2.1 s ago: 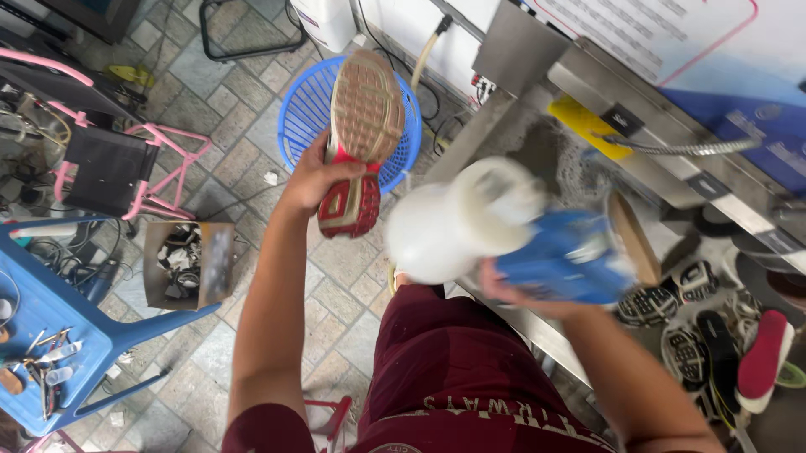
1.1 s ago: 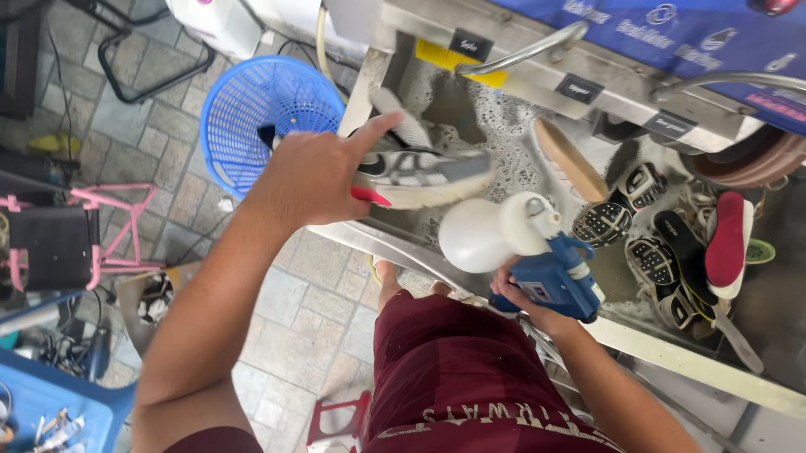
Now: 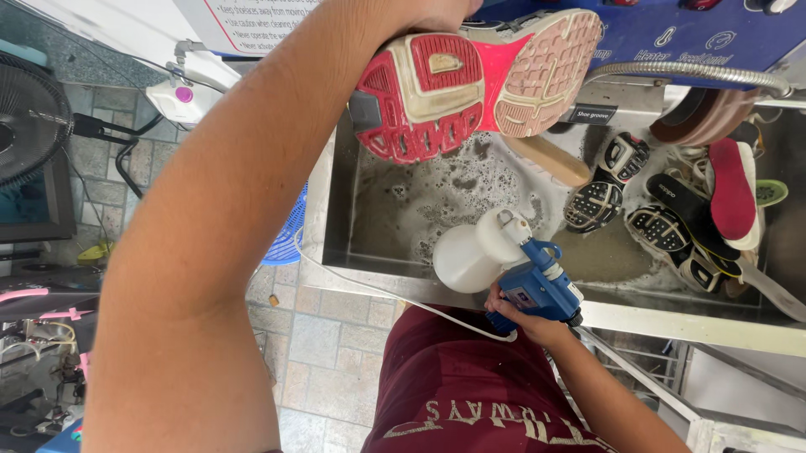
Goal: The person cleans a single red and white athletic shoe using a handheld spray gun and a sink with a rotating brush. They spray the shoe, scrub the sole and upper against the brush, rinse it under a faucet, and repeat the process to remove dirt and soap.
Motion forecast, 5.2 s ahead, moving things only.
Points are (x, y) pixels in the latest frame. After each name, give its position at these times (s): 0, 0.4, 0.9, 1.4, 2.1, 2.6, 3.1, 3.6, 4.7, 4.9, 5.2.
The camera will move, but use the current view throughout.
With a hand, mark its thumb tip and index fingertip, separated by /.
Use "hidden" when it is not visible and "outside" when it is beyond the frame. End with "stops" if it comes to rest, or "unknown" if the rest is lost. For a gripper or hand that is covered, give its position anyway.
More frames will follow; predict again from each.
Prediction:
red and white athletic shoe: (479, 86) (458, 96) (385, 200) (244, 281) (359, 255) (356, 244) (350, 242) stops
blue spray gun with white bottle: (514, 267) (517, 276) (511, 276) (427, 276) (492, 266) (522, 251) (510, 247) (505, 244) (491, 256) (490, 253) (476, 269)
left hand: (462, 21)/(458, 14) (464, 23)/(431, 24) (377, 131)/(368, 143) (201, 277)/(229, 279) (343, 233)/(353, 240) (344, 224)/(336, 225) (333, 221)/(335, 221) (332, 223)/(334, 223) (328, 222)/(327, 220) stops
right hand: (493, 303)/(501, 294) (496, 311)/(500, 301) (492, 311)/(493, 298) (436, 317)/(433, 309) (509, 306)/(499, 281) (535, 295)/(528, 270) (522, 287)/(513, 261) (517, 281)/(519, 273) (508, 293)/(500, 278) (508, 291)/(499, 276) (500, 304)/(494, 289)

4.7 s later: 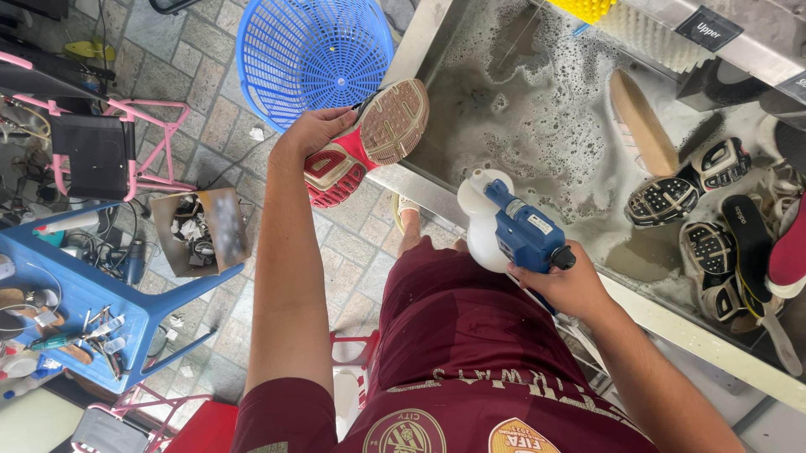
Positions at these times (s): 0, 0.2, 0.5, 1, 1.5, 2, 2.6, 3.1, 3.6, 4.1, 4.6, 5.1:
red and white athletic shoe: (365, 143) (365, 142) (366, 140) (373, 140) (373, 138) (380, 131) (387, 136) (398, 125) stops
blue spray gun with white bottle: (514, 228) (514, 224) (491, 234) (513, 219) (527, 216) (538, 211) (538, 208) (530, 211) (530, 215) (506, 217) (508, 215) (522, 213)
left hand: (355, 114)/(355, 112) (355, 114)/(355, 111) (354, 112)/(354, 110) (358, 111)/(347, 108) (357, 154)/(321, 107) (387, 171)/(356, 124) (388, 185)/(363, 129) (385, 182)/(363, 128) (399, 197)/(363, 146) stops
right hand: (513, 272)/(512, 253) (514, 270)/(512, 252) (499, 279)/(500, 262) (513, 264)/(515, 247) (522, 262)/(528, 257) (534, 256)/(537, 246) (535, 254)/(537, 244) (532, 257)/(535, 251) (527, 258)/(532, 247) (506, 263)/(512, 255) (507, 260)/(513, 254) (519, 256)/(525, 248)

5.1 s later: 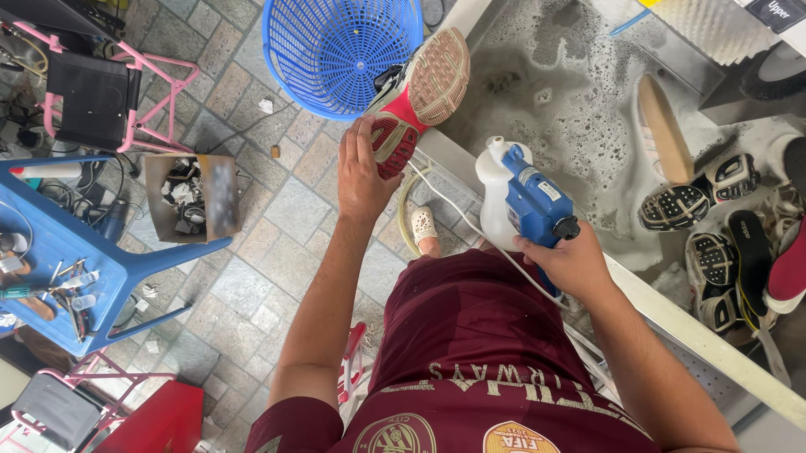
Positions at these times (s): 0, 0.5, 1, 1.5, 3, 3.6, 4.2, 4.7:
blue spray gun with white bottle: (525, 200) (526, 203) (539, 191) (523, 178) (502, 192) (508, 186) (502, 191) (501, 191)
right hand: (519, 242)/(525, 236) (517, 245)/(524, 238) (526, 230)/(532, 214) (512, 224)/(516, 214) (500, 239)/(505, 227) (503, 232)/(508, 219) (500, 238)/(504, 229) (498, 239)/(502, 228)

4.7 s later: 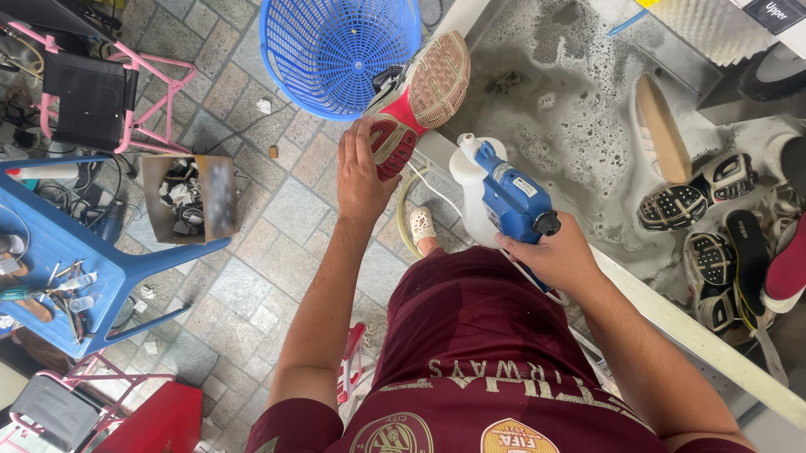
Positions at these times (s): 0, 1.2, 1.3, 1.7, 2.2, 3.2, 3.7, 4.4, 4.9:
red and white athletic shoe: (413, 102) (412, 103) (412, 103) (411, 105) (411, 107) (415, 108) (414, 108) (406, 121) (402, 114)
blue spray gun with white bottle: (502, 194) (532, 176) (534, 169) (536, 167) (542, 168) (519, 195) (512, 200) (507, 201) (514, 182)
right hand: (500, 241)/(504, 230) (521, 221)/(529, 207) (521, 215)/(527, 203) (524, 212)/(531, 199) (532, 212)/(539, 200) (517, 243)/(520, 227) (513, 246)/(517, 228) (507, 238)/(518, 236) (507, 224)/(517, 220)

